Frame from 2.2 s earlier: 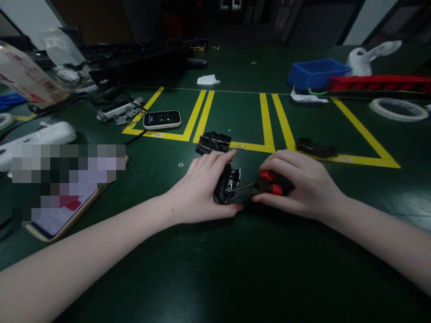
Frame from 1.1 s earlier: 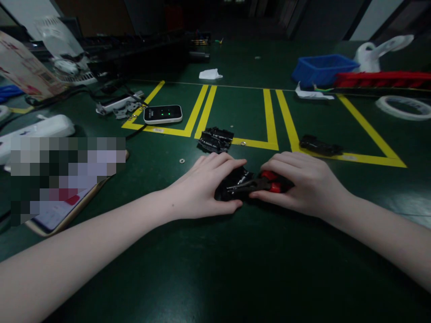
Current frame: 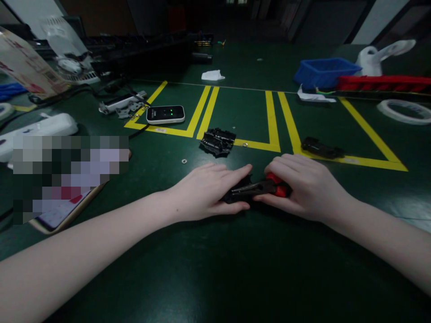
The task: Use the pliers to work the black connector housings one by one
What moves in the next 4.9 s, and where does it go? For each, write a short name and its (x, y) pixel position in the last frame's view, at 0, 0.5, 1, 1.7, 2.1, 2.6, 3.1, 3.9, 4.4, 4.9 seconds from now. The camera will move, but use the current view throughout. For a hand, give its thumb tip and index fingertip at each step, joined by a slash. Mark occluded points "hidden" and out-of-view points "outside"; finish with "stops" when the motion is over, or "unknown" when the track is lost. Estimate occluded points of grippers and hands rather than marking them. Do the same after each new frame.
left hand: (246, 205)/(251, 168) (240, 201)/(251, 173) (250, 205)/(249, 178) (255, 207)/(248, 183) (257, 207)/(248, 181) (257, 211)/(255, 183) (258, 214)/(256, 183) (259, 218)/(255, 191) (258, 216)/(255, 190) (257, 219)/(257, 185)
right hand: (254, 195)/(271, 183) (254, 198)/(269, 184) (256, 197)/(269, 184) (258, 195)/(267, 181) (260, 193)/(268, 178) (260, 194)/(269, 183) (260, 191)/(269, 184) (255, 195)/(270, 192) (253, 191)/(269, 190) (253, 196)/(270, 194)

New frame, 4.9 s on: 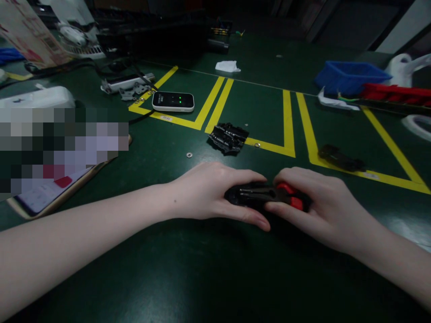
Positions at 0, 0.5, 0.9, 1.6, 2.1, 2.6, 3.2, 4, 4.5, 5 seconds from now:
red-handled needle-nose pliers: (278, 194) (278, 195) (287, 191) (376, 188) (418, 218) outside outside (352, 240) (405, 318) outside
black connector housing: (242, 194) (243, 194) (243, 192) (252, 185) (259, 185) (262, 206) (255, 209) (251, 224) hidden hidden
left hand: (269, 231)/(269, 191) (270, 226)/(266, 194) (267, 220)/(271, 191) (254, 176)/(268, 175) (260, 186)/(273, 173) (260, 197)/(266, 188) (239, 212)/(241, 209) (261, 234)/(257, 228) (292, 251)/(325, 231) (283, 272)/(317, 264)
right hand: (266, 203)/(282, 202) (264, 203)/(276, 194) (275, 198)/(284, 189) (329, 207)/(351, 188) (404, 235)/(387, 195) outside/(417, 219) unknown

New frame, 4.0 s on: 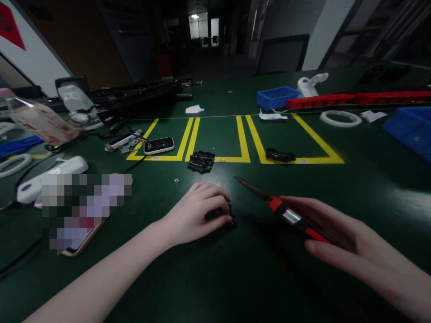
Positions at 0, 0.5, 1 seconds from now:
red-handled needle-nose pliers: (277, 205) (279, 229) (279, 234)
left hand: (229, 219)/(227, 217) (236, 218)/(246, 201) (234, 231)/(246, 220)
right hand: (304, 243)/(284, 203) (305, 275)/(310, 220) (309, 269)/(340, 192)

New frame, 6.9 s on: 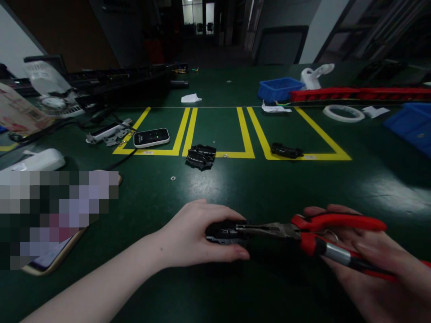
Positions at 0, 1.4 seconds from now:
left hand: (250, 261)/(250, 230) (252, 251)/(250, 236)
right hand: (345, 233)/(328, 212) (328, 223)/(315, 213)

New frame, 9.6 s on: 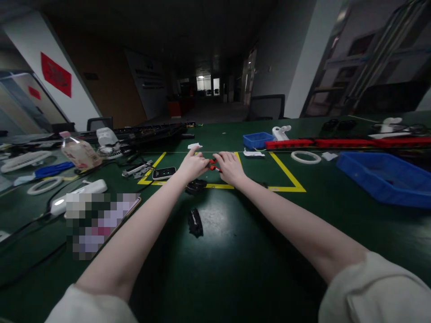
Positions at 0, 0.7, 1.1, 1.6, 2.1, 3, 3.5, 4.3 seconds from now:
red-handled needle-nose pliers: (211, 165) (223, 183) (228, 194) (226, 192) (226, 197) (226, 198) stops
black connector housing: (195, 223) (197, 222) (203, 209) (205, 206) (207, 212) stops
left hand: (211, 168)/(210, 161) (208, 235)/(202, 195) (213, 217)/(210, 191) (214, 214)/(206, 192) (217, 217)/(207, 203) (217, 217)/(207, 203) (216, 217)/(208, 193) (216, 220)/(208, 203)
right hand: (213, 168)/(214, 157) (219, 187)/(218, 176) (222, 195)/(223, 185) (221, 199)/(224, 188) (222, 202)/(222, 191) (221, 204)/(222, 194) (220, 206)/(224, 198) (224, 203)/(224, 198)

